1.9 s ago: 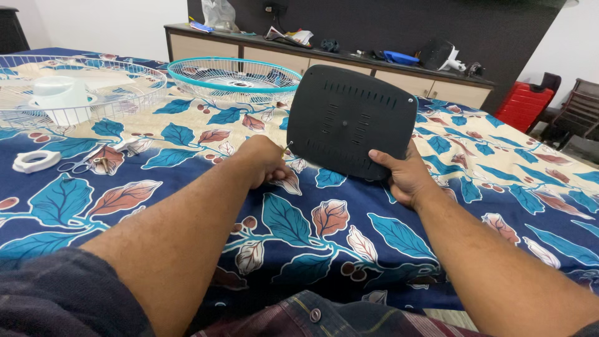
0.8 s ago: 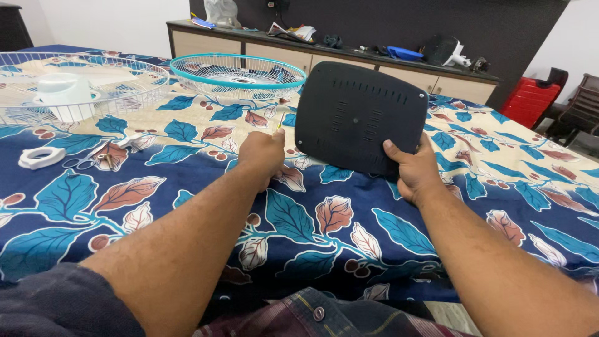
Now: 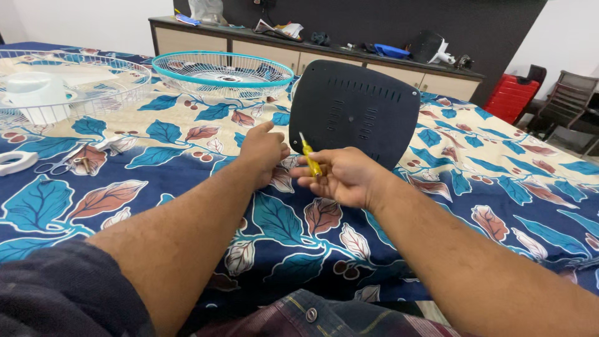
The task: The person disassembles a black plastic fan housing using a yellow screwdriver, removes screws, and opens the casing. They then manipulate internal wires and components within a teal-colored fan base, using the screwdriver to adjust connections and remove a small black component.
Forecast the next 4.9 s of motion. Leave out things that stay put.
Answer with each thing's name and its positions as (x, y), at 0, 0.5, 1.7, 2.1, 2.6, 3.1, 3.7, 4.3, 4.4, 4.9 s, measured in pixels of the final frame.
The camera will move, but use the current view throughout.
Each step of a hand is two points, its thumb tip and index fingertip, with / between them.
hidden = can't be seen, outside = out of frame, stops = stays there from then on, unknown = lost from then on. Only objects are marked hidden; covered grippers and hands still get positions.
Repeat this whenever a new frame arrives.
yellow screwdriver: (310, 156) (302, 164) (299, 163) (298, 158) (295, 155) (295, 158) (292, 157) (303, 160) (309, 154) (445, 141)
left hand: (284, 133)/(280, 119) (291, 144)/(303, 133) (289, 148)/(302, 128) (291, 146)/(302, 128) (297, 142)/(302, 132) (296, 137)/(300, 129) (291, 144)/(303, 128) (298, 140)/(302, 131) (302, 146)/(297, 125) (302, 150)/(299, 147)
right hand: (315, 154)/(301, 161) (304, 161)/(294, 168) (308, 166)/(292, 170) (301, 157)/(293, 165) (299, 147)/(288, 157) (296, 147)/(287, 156) (297, 144)/(285, 160) (298, 140)/(299, 154) (298, 143)/(306, 161) (417, 139)/(428, 150)

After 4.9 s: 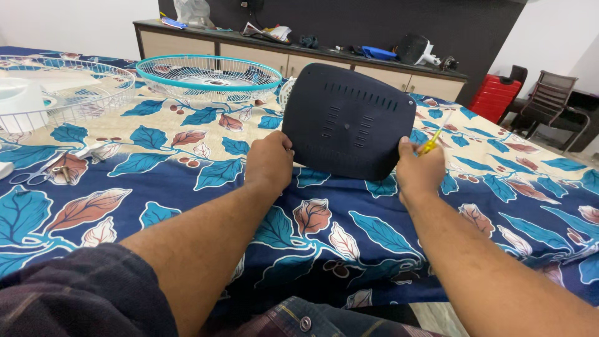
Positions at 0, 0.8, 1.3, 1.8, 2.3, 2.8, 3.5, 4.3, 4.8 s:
yellow screwdriver: (431, 141) (412, 145) (410, 147) (412, 146) (411, 107) (166, 144) (41, 176) (202, 151) (341, 144)
teal fan base with white motor: (285, 92) hidden hidden hidden hidden (285, 100) (285, 100) (285, 100) (300, 94)
left hand: (290, 153)/(287, 150) (280, 146)/(276, 147) (280, 146)/(275, 152) (277, 152)/(274, 161) (257, 147)/(247, 155) (89, 159)/(84, 161) outside (159, 149)/(154, 149) (308, 156)/(299, 146)
right hand: (404, 139)/(415, 150) (393, 143)/(401, 155) (392, 142)/(400, 154) (393, 144)/(401, 155) (403, 115)/(388, 138) (150, 153)/(157, 153) (31, 190)/(42, 186) (183, 171)/(200, 165) (331, 158)/(333, 147)

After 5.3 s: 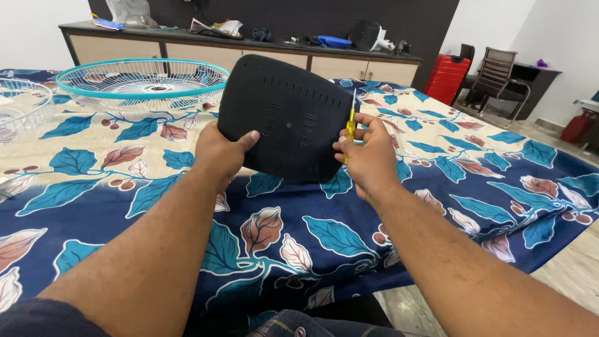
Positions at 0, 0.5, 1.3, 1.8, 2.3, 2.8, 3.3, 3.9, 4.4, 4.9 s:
black plastic fan base cover: (286, 121) (278, 123) (275, 131) (279, 134) (282, 134) (282, 134) (295, 136) stops
yellow screwdriver: (351, 126) (340, 141) (336, 128) (350, 116) (347, 119) (351, 112) (384, 108) (362, 98) (360, 97) (356, 99)
teal fan base with white motor: (259, 82) (276, 73) hidden hidden (221, 87) (221, 87) (233, 89) (230, 87) stops
small silver screw: (340, 93) (340, 93) (338, 100) (336, 104) (340, 102) (344, 100) (348, 99) (344, 96) stops
left hand: (257, 136)/(244, 131) (250, 149)/(220, 136) (241, 158)/(219, 130) (240, 162)/(221, 133) (292, 117)/(276, 89) (334, 118)/(312, 87) (263, 129)/(249, 110) (261, 131)/(243, 112) stops
right hand: (341, 141)/(353, 121) (339, 142)/(336, 134) (339, 121)/(325, 125) (348, 101)/(344, 109) (339, 100)/(341, 115) (355, 100)/(345, 109) (371, 99)/(376, 107) (367, 96)/(381, 112) (363, 91)/(380, 99) (358, 92)/(376, 102)

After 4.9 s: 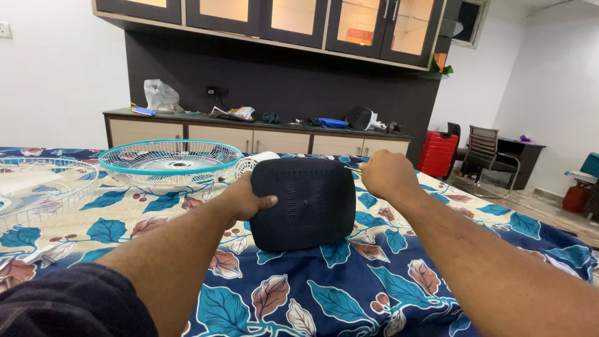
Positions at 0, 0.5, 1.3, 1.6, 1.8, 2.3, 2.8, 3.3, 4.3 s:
yellow screwdriver: (359, 171) (358, 172) (367, 175) (366, 175) (366, 175) (357, 173) (367, 177) (359, 181) (365, 184)
left hand: (276, 201)/(262, 182) (277, 202)/(263, 183) (277, 202)/(260, 184) (276, 202)/(260, 184) (276, 202)/(261, 184) (276, 203)/(262, 183) (276, 204)/(261, 184) (279, 225)/(272, 208) (279, 225)/(267, 206)
right hand: (360, 166)/(377, 173) (365, 175)/(365, 174) (360, 183)/(364, 183) (361, 182)/(365, 181) (361, 182)/(365, 181) (368, 176)/(362, 177) (370, 176)/(363, 181) (365, 185)/(357, 185) (360, 192)/(361, 187)

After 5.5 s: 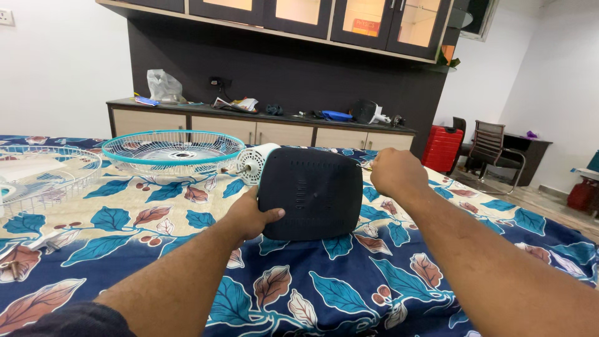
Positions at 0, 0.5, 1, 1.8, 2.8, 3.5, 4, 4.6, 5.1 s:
black plastic fan base cover: (312, 194) (312, 194) (309, 194) (310, 195) (307, 193) (266, 186) (257, 183) (270, 181) (268, 176)
yellow screwdriver: (368, 168) (370, 168) (371, 156) (348, 164) (351, 156) (313, 170) (322, 167) (339, 140) (339, 139)
small silver screw: (358, 165) (358, 165) hidden hidden hidden hidden (302, 156) (315, 156) (325, 155)
left hand: (283, 214)/(272, 195) (282, 214)/(271, 196) (280, 217)/(271, 196) (279, 217)/(268, 196) (277, 214)/(266, 197) (229, 193)/(221, 180) (271, 177)/(270, 160) (316, 161)/(319, 161) (314, 156)/(312, 150)
right hand: (372, 166)/(381, 166) (369, 178)/(375, 170) (353, 164)/(356, 170) (351, 173)/(360, 162) (349, 164)/(364, 168) (314, 176)/(324, 166) (308, 172)/(314, 158) (326, 140)/(317, 149) (326, 137)/(318, 148)

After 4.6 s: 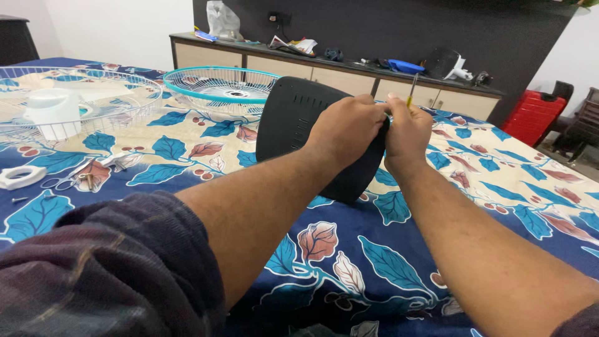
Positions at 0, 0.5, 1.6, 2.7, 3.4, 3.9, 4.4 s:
black plastic fan base cover: (318, 139) (316, 134) (313, 140) (313, 140) (305, 139) (313, 138) (297, 144)
yellow screwdriver: (410, 98) (409, 97) (110, 160) (66, 163) (80, 179) stops
small silver screw: (376, 115) (388, 116) hidden (27, 192) hidden hidden hidden
left hand: (378, 122)/(381, 122) (375, 116)/(374, 108) outside outside (252, 127)/(229, 120) (260, 138)/(253, 138) (233, 136)/(243, 137)
right hand: (394, 97)/(379, 108) (393, 94)/(380, 106) (91, 171)/(113, 163) (72, 163)/(70, 150) (305, 96)/(310, 83) (344, 165)/(372, 171) (352, 162)/(382, 166)

